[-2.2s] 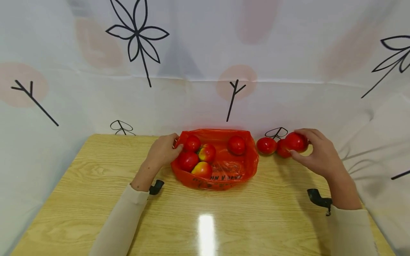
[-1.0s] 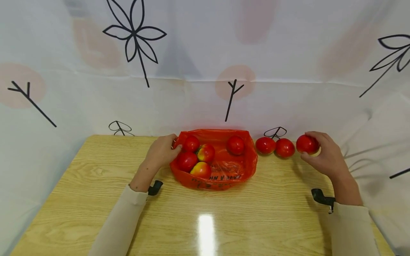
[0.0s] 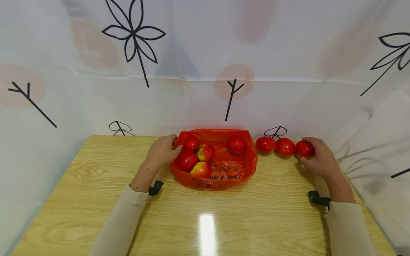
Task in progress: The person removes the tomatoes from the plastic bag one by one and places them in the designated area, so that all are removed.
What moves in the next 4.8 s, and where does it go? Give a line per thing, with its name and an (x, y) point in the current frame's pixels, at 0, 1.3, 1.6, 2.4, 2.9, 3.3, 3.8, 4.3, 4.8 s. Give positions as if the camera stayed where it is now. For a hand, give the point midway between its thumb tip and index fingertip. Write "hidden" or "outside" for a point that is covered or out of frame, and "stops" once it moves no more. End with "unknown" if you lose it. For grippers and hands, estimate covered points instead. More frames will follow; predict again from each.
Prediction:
right hand: (309, 149) (309, 140) (304, 137) (285, 135) (269, 139) (261, 140) (247, 142) (241, 144) (239, 147)

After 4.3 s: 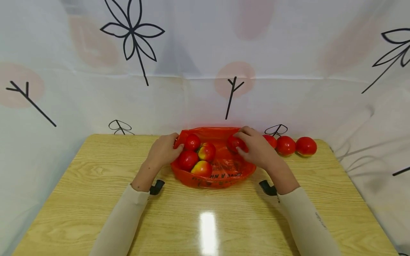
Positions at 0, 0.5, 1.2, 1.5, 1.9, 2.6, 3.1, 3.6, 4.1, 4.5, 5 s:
red tomato: (236, 144) (235, 145) (235, 149) (233, 150) (233, 147) (238, 146) (245, 146) (256, 147) (268, 151) (275, 153) (276, 157)
right hand: (241, 143) (239, 145) (239, 150) (237, 150) (236, 149) (243, 147) (250, 147) (263, 149) (275, 153) (281, 156) (282, 160)

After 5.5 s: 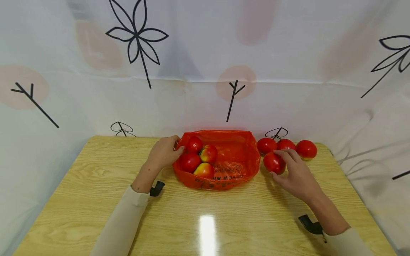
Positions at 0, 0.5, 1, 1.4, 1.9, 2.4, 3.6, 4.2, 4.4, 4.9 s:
right hand: (280, 165) (279, 166) (277, 167) (277, 167) (277, 167) (272, 161) (243, 154) (231, 155) (228, 154) (220, 153)

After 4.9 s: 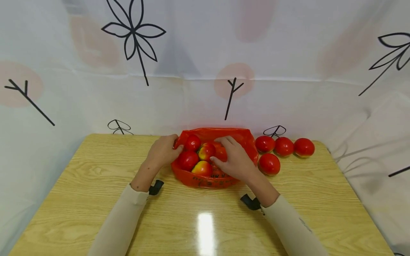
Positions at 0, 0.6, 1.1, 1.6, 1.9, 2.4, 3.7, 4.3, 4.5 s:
red and yellow tomato: (206, 151) (206, 151) (207, 152) (208, 152) (209, 151) (210, 150) (224, 155) (236, 155) (240, 156)
right hand: (218, 151) (212, 150) (211, 151) (212, 152) (212, 152) (213, 150) (229, 156) (239, 156) (243, 157)

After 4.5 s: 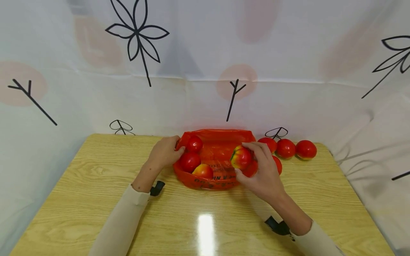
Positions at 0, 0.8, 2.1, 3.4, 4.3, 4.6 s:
red and yellow tomato: (242, 158) (266, 159) (293, 157) (298, 164) (294, 168) (293, 168)
right hand: (245, 159) (271, 159) (297, 157) (304, 164) (298, 168) (297, 168)

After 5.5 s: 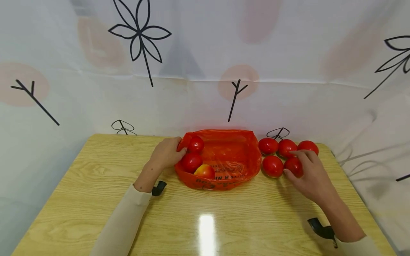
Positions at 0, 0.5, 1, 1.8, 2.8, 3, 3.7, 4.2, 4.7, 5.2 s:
right hand: (295, 164) (279, 165) (266, 165) (252, 164) (231, 166) (228, 165) (219, 170) (213, 172) (209, 175) (210, 176)

